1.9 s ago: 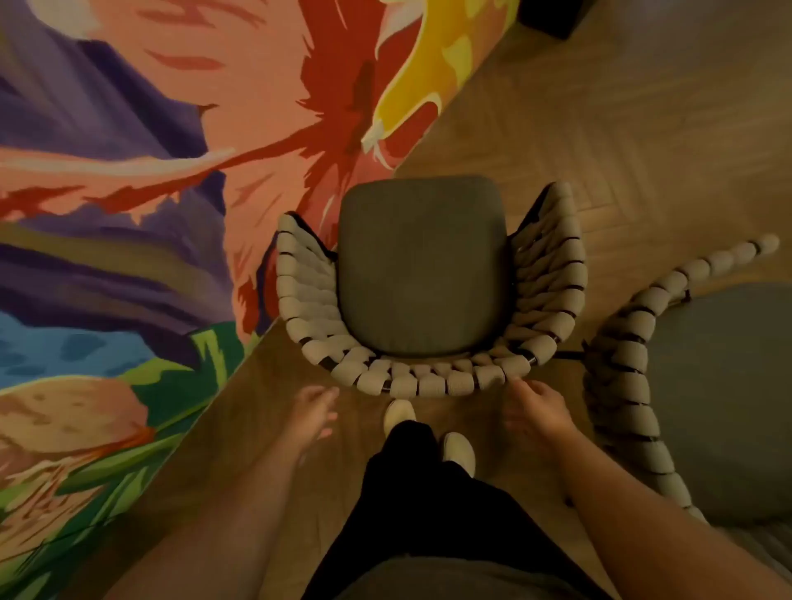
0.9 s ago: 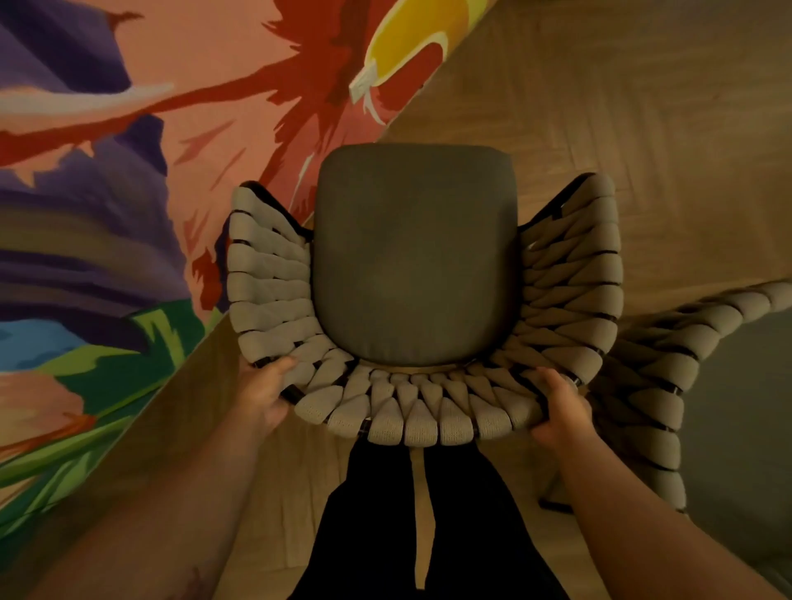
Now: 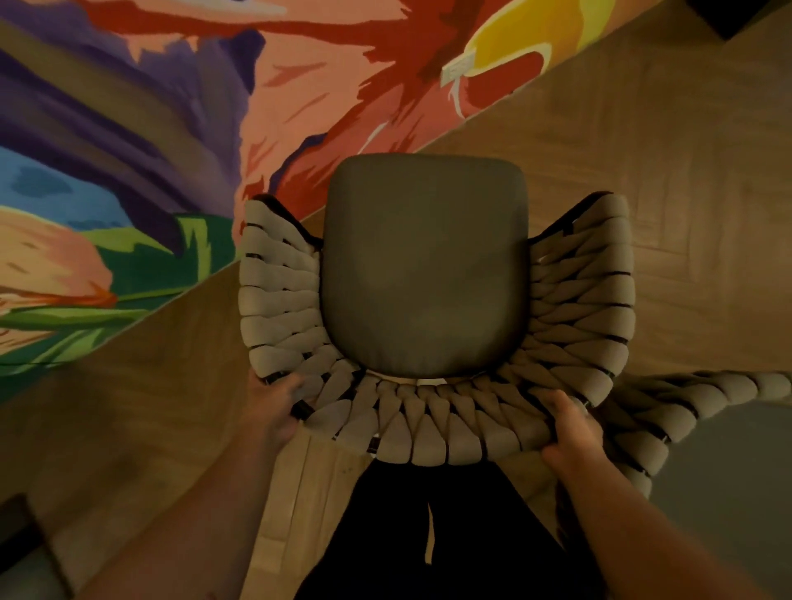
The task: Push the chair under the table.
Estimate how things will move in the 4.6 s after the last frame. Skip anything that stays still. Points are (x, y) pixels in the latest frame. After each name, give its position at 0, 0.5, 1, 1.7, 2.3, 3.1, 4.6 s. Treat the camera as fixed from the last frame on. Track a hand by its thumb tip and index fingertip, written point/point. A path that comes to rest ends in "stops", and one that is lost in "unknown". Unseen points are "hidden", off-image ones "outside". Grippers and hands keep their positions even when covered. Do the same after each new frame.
woven chair with olive-gray seat: (427, 297) (361, 324) (311, 331) (240, 406) (214, 409) (224, 432) (206, 384)
left hand: (309, 375)/(288, 350) (283, 437)/(256, 415) (270, 479)/(244, 473) (274, 551)/(246, 556) (297, 552)/(270, 567) (363, 511)/(354, 541) (339, 352)/(352, 388)
right hand: (542, 389)/(557, 392) (504, 373)/(517, 374) (457, 342)/(472, 339) (390, 334)/(389, 324) (342, 302)/(346, 297) (298, 278)/(294, 278) (304, 306)/(302, 279)

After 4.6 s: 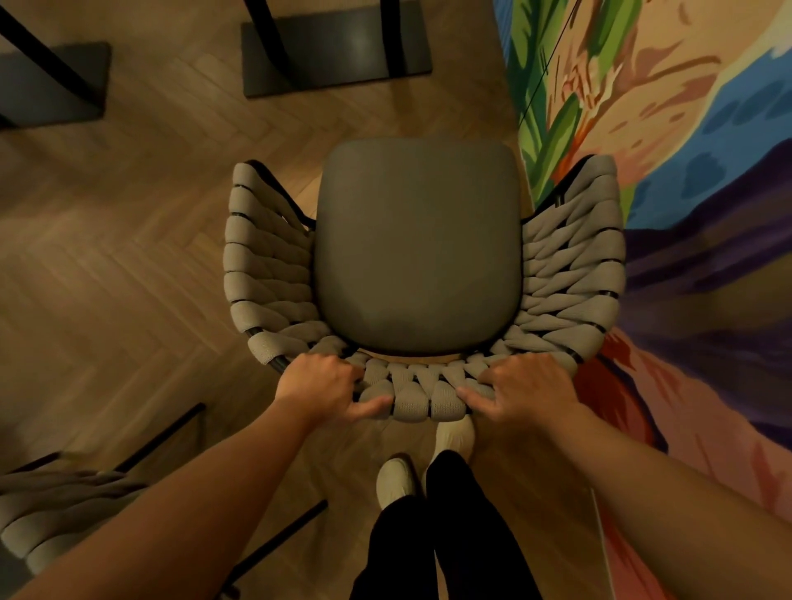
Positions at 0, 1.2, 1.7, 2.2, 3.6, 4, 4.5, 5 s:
woven chair with olive-gray seat: (420, 272) (440, 166) (443, 113) (448, 78) (447, 38) (447, 38) (447, 38) hidden
left hand: (391, 400)/(359, 381) (446, 212)/(403, 221) (449, 128)/(405, 147) (462, 73)/(419, 100) (446, 75)/(433, 80) (391, 195)/(386, 205) (273, 366)/(277, 366) (206, 504)/(215, 495)
right hand: (456, 386)/(490, 386) (498, 194)/(515, 209) (505, 101)/(512, 134) (515, 47)/(528, 90) (502, 23)/(492, 29) (449, 91)/(442, 106) (303, 210)/(312, 214) (151, 339)/(174, 333)

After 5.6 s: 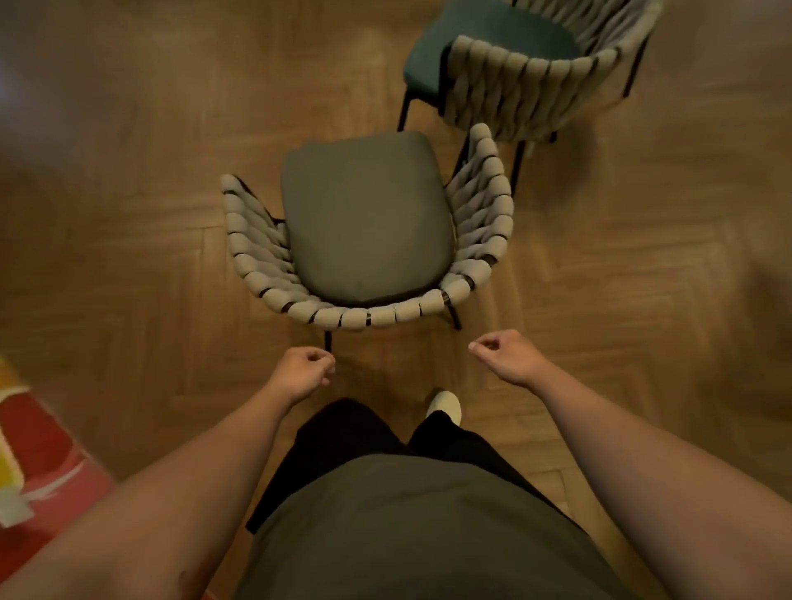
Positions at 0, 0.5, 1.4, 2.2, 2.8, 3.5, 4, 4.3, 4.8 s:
woven chair with gray seat: (369, 235) (375, 239) (378, 248) (431, 291) (481, 327) (508, 378) (497, 404) stops
left hand: (328, 356)/(336, 360) (291, 289)/(280, 295) (301, 298)/(280, 285) (328, 317)/(321, 292) (381, 312)/(385, 285) (454, 273)/(474, 258) (470, 285)/(487, 273) (449, 305)/(467, 308) (439, 320)/(437, 301)
right hand: (468, 343)/(471, 346) (454, 277)/(462, 285) (455, 290)/(468, 293) (477, 388)/(486, 399) (487, 451)/(495, 469) (428, 437)/(420, 454) (397, 443)/(381, 452) (381, 404)/(389, 415) (411, 386)/(393, 399)

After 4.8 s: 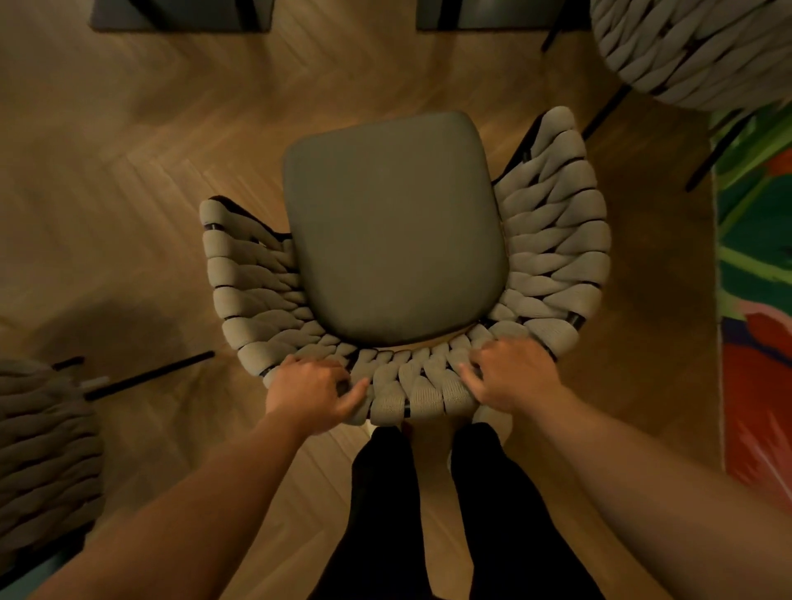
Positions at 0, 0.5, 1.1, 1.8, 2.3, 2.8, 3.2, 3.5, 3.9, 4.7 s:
woven chair with gray seat: (401, 260) (378, 202) (394, 86) outside outside outside outside outside outside outside
left hand: (365, 376)/(343, 389) (349, 327)/(324, 344) (359, 206)/(335, 222) (373, 95)/(349, 118) (376, 16)/(347, 46) outside/(343, 5) outside outside/(361, 6) outside outside
right hand: (457, 360)/(480, 368) (442, 317)/(469, 336) (447, 204)/(468, 229) (460, 90)/(481, 123) (455, 25)/(475, 63) outside/(471, 19) outside/(471, 3) outside outside outside

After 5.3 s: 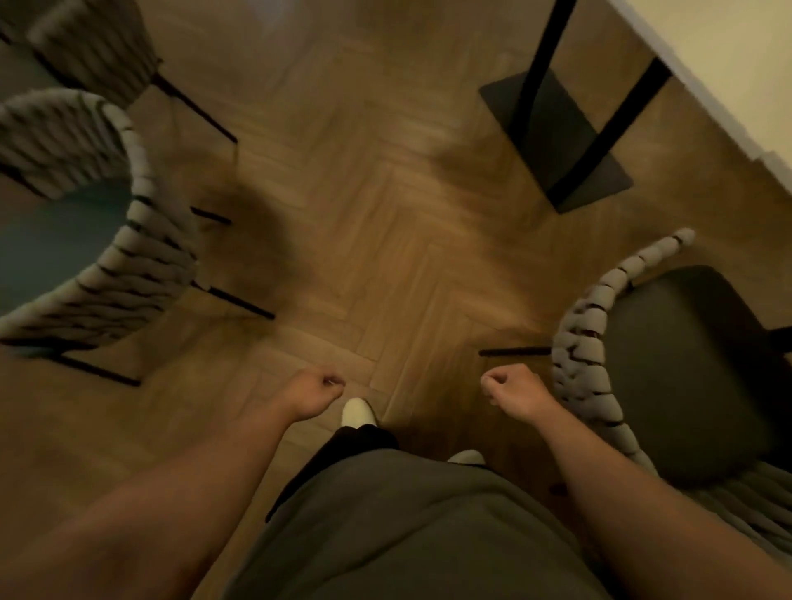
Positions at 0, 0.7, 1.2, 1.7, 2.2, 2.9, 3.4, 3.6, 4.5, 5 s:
woven chair with teal seat: (80, 235) (80, 235) (80, 235) (80, 235) (86, 232) (98, 237) (138, 239) (160, 228) (235, 183) (245, 198)
left hand: (338, 389)/(341, 387) (178, 378)/(189, 379) (131, 277)/(144, 279) (64, 266)/(76, 271) (97, 253)/(102, 277) (110, 250)/(96, 282) (121, 289)/(98, 312) (127, 287)/(100, 306) (121, 214)/(101, 210) (99, 204)/(92, 188)
right hand: (482, 379)/(475, 387) (288, 288)/(286, 296) (210, 176)/(214, 184) (130, 135)/(136, 141) (103, 118)/(125, 120) (136, 140)/(148, 139) (194, 164)/(213, 160) (224, 170)/(246, 166) (280, 190)/(307, 204) (256, 237)/(282, 256)

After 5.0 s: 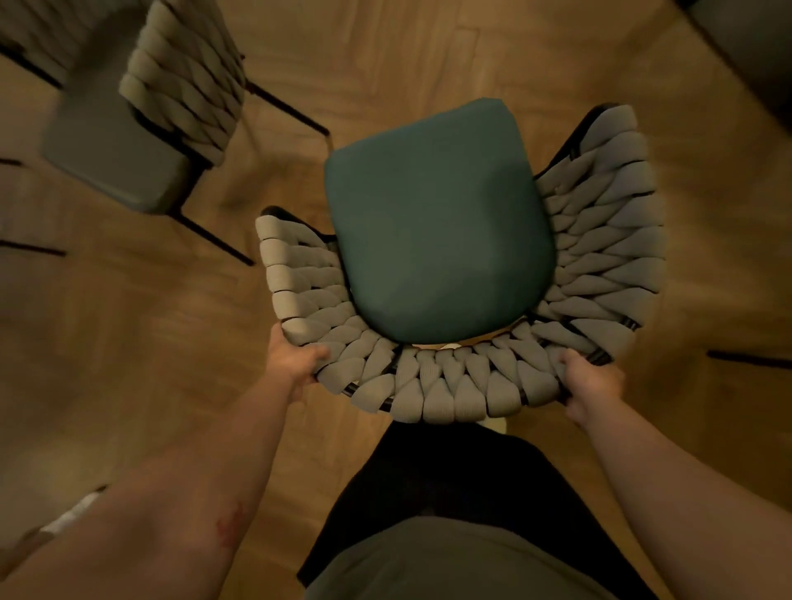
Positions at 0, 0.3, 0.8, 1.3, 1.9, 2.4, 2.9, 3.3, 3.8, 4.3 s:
woven chair with teal seat: (448, 256) (473, 278) (477, 300) (451, 335) (451, 339) (471, 328) (535, 299) (611, 270) (682, 217) (764, 142)
left hand: (332, 351)/(306, 324) (337, 348)/(317, 313) (326, 299)/(322, 260) (314, 274)/(326, 229) (327, 366)/(316, 349) (349, 355)/(326, 334) (427, 314)/(399, 294) (513, 276)/(480, 258) (597, 208)/(556, 200) (692, 112)/(638, 112)
right hand: (553, 351)/(578, 359) (563, 405)/(582, 410) (496, 443)/(511, 462) (406, 467)/(411, 487) (386, 450)/(393, 465) (408, 437)/(409, 455) (487, 399)/(484, 422) (577, 363)/(569, 386) (659, 298)/(647, 323) (746, 211)/(733, 235)

